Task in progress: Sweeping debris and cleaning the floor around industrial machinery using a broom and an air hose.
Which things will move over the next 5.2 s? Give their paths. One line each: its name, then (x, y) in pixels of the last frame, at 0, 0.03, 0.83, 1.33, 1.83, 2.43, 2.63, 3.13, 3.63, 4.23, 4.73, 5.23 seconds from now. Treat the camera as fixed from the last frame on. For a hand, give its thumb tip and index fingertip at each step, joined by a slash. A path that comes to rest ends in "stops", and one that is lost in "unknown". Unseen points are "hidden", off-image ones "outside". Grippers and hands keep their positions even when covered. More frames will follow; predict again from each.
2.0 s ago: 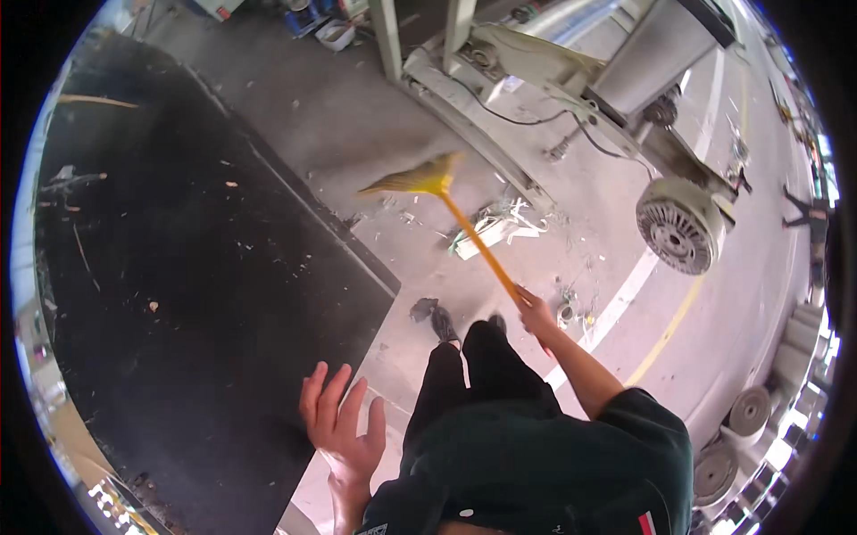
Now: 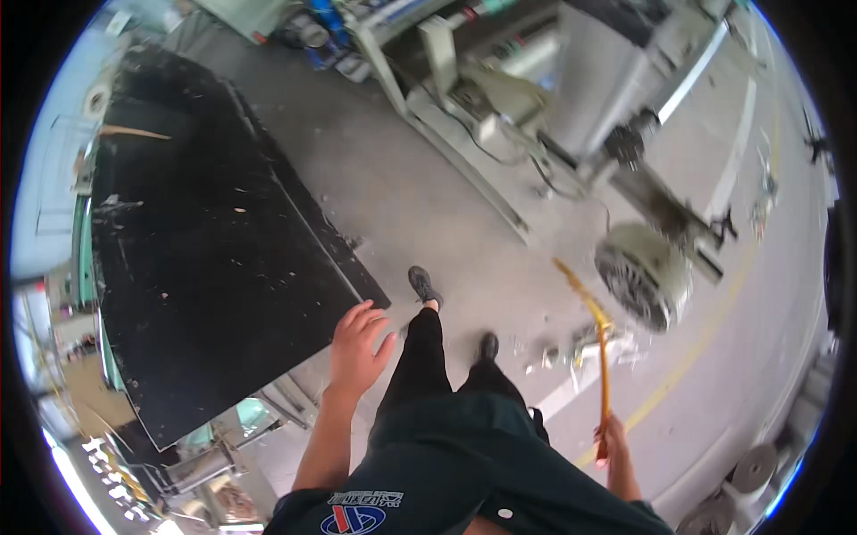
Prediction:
yellow-handled broom: (604, 348) (593, 337) (313, 88) (243, 57) (231, 30) outside outside (244, 4) (245, 41) (273, 73) (274, 83) (266, 84)
black cable bundle: hidden hidden hidden hidden (290, 19) (290, 19) (290, 19) (290, 19) (290, 19) (290, 19) (308, 36) (283, 27)
left hand: (391, 336)/(385, 322) (388, 326)/(381, 312) (250, 149)/(248, 148) (210, 101)/(209, 103) (194, 51)/(194, 52) (207, 17)/(210, 16) (210, 11)/(214, 9) (232, 6)/(237, 5) (243, 15)/(248, 15) (285, 36)/(296, 30) (306, 45)/(321, 39) (279, 41)/(282, 41)
right hand: (609, 410)/(600, 418) (606, 407)/(596, 418) (371, 97)/(379, 95) (275, 49)/(281, 49) (251, 25)/(257, 25) (245, 14)/(255, 13) (234, 18)/(244, 17) (206, 19)/(213, 22) (200, 59)/(208, 59) (218, 93)/(218, 94) (216, 95)/(213, 95) (208, 93)/(203, 92)

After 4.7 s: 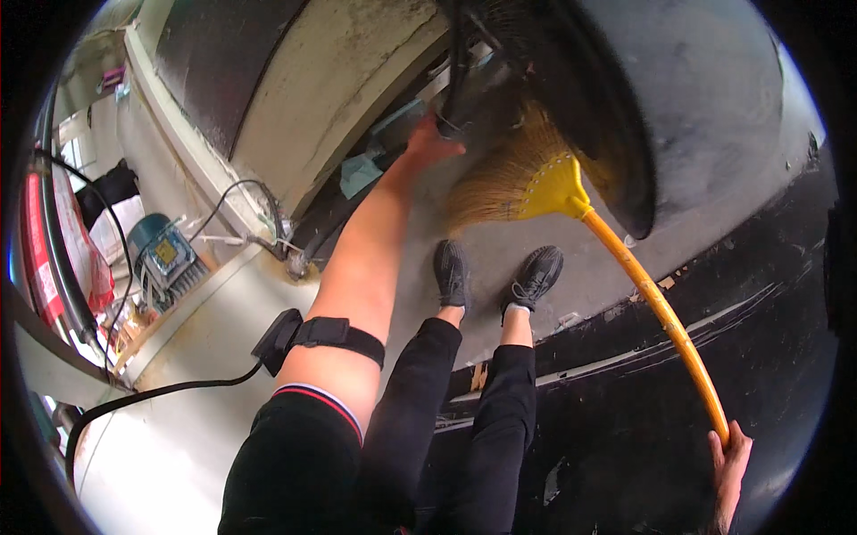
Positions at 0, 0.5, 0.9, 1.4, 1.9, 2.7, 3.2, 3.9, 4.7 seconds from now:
yellow-handled broom: (616, 246) (643, 269) (608, 308) (477, 245) (517, 284) (480, 76) (687, 238) (678, 299) (765, 243)
black cable bundle: (447, 123) (431, 201) (392, 207) (408, 206) (405, 206) (418, 207) (411, 207) (398, 206) (409, 204)
left hand: (463, 145)/(437, 102) (470, 231)/(459, 222) (426, 235)/(417, 205) (431, 236)/(420, 205) (425, 237)/(418, 210) (436, 235)/(420, 212) (433, 230)/(416, 207) (425, 227)/(410, 205) (433, 228)/(418, 200)
right hand: (719, 435)/(727, 443) (737, 464)/(741, 480) (728, 467)/(737, 476) (581, 277)/(605, 274) (682, 381)/(701, 385) (489, 130)/(496, 146) (719, 352)/(715, 371) (716, 513)/(715, 523) unknown

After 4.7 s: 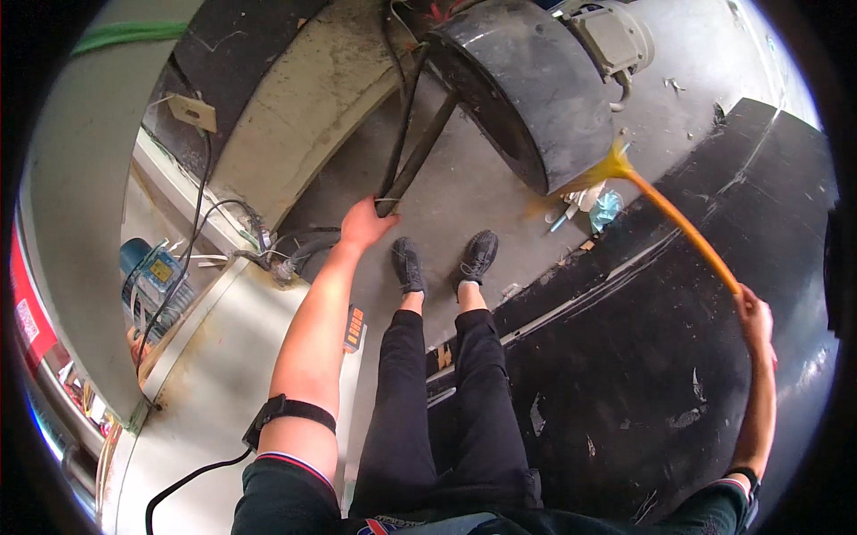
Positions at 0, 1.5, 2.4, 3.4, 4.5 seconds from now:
yellow-handled broom: (652, 194) (455, 160) (437, 231) (486, 190) hidden
right hand: (740, 297)/(742, 286) (542, 279)/(541, 268) (526, 253)/(517, 237) (622, 274)/(617, 256) (383, 104)/(389, 100)

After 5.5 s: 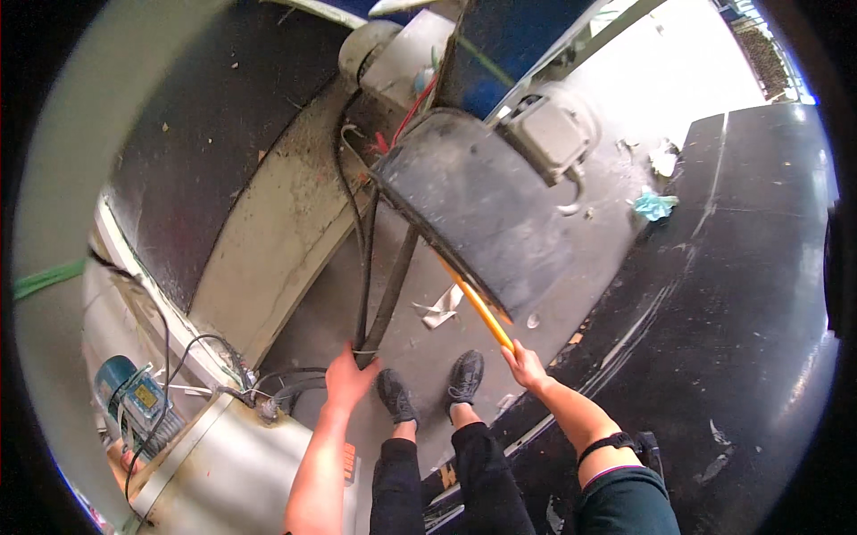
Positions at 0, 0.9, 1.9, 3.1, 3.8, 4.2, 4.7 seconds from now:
yellow-handled broom: (475, 301) (697, 226) (640, 303) (741, 237) (744, 102) (733, 124) (680, 96)
black cable bundle: (364, 353) (347, 341) (347, 341) (347, 341) hidden hidden hidden
crumpled light blue face mask: (655, 205) (655, 205) (655, 205) (655, 205) (693, 110) (690, 74) (690, 74)
left hand: (377, 361)/(353, 346) (368, 376)/(339, 355) outside unknown
right hand: (503, 351)/(510, 348) (779, 345)/(782, 355) (718, 352)/(715, 343) (744, 313)/(740, 322) (751, 126)/(750, 128) (779, 213)/(772, 218) (741, 159)/(734, 155)

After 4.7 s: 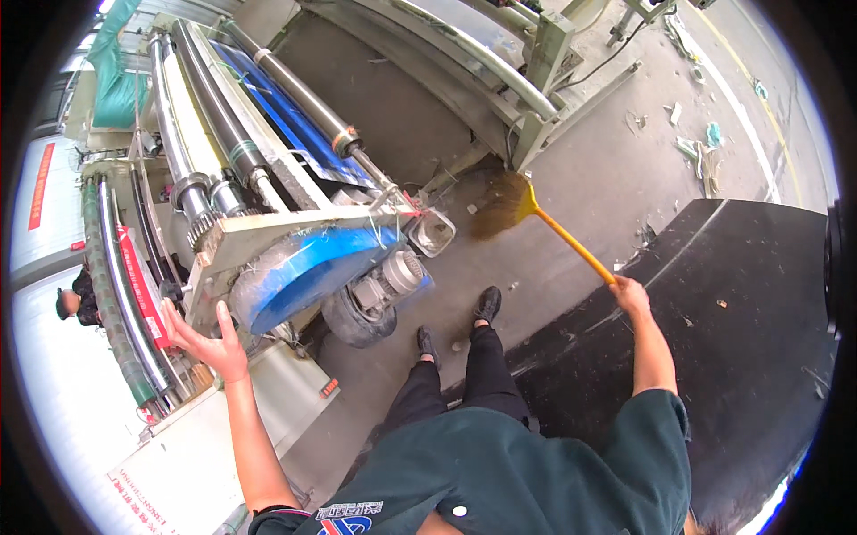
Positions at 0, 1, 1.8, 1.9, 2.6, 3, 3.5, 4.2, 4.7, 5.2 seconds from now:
yellow-handled broom: (553, 225) (479, 281) (552, 242) (557, 239) (706, 133) (701, 240) (707, 171) (696, 188) (758, 141) (749, 106)
bunch of paper and tape scraps: (702, 160) (702, 160) (702, 160) (702, 160) (702, 160) (702, 160) (702, 160) (702, 160) (703, 145) (675, 126)
left hand: (218, 299)/(167, 296) (218, 292)/(165, 289) (213, 293)/(165, 291) (216, 296)/(167, 293) (544, 175)/(525, 115) (627, 84)/(630, 55) (621, 63)/(620, 43) (682, 57)/(679, 47) (695, 29)/(690, 22) (738, 55)/(727, 44)
right hand: (610, 289)/(614, 281) (550, 341)/(557, 329) (622, 291)/(623, 285) (625, 280)/(624, 275) (714, 201)/(712, 204) (709, 299)/(704, 301) (699, 218)/(695, 217) (691, 206)/(690, 207) (757, 165)/(753, 167) (735, 83)/(734, 85)

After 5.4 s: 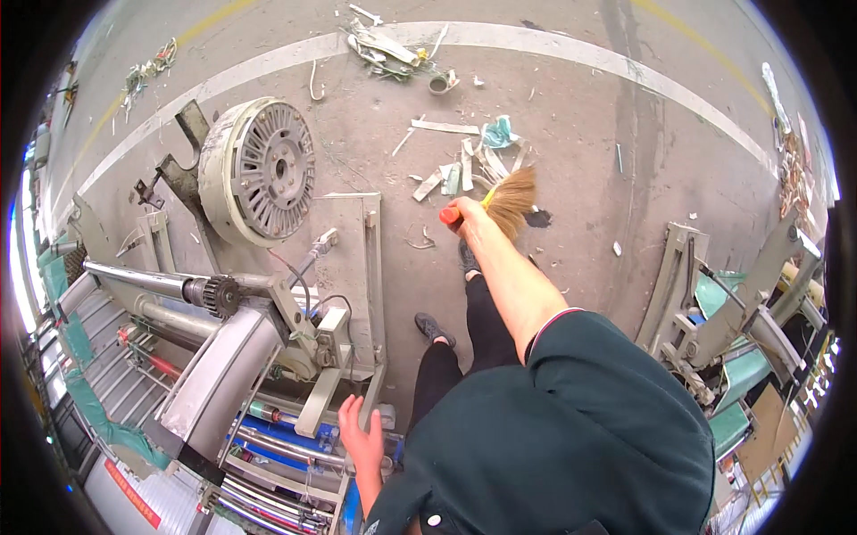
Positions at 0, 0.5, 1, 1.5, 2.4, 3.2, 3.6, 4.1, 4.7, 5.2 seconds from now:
yellow-handled broom: (490, 197) (506, 208) (453, 25) (654, 215) outside (419, 165) outside (562, 167) outside (330, 78)
crumpled light blue face mask: (498, 132) (498, 132) outside outside stops
bunch of paper and tape scraps: (465, 169) (465, 169) (400, 15) outside stops
tangle of white strips: (387, 52) (387, 52) (402, 4) (366, 35) (366, 35) (366, 35) outside outside stops
left hand: (376, 415)/(361, 401) (373, 340)/(366, 319) (325, 286)/(318, 265) (472, 161)/(463, 142) (509, 192)/(483, 184) (580, 201)/(567, 215) (616, 152)/(603, 166) (704, 157)/(696, 170) (571, 36)/(557, 50) (402, 42)/(389, 56)
right hand: (448, 203)/(450, 203) (480, 219)/(473, 219) (457, 80)/(452, 81) (641, 260)/(634, 261) (597, 35)/(598, 48) (445, 95)/(440, 105) outside (551, 73)/(546, 82) outside (357, 20)/(355, 30)

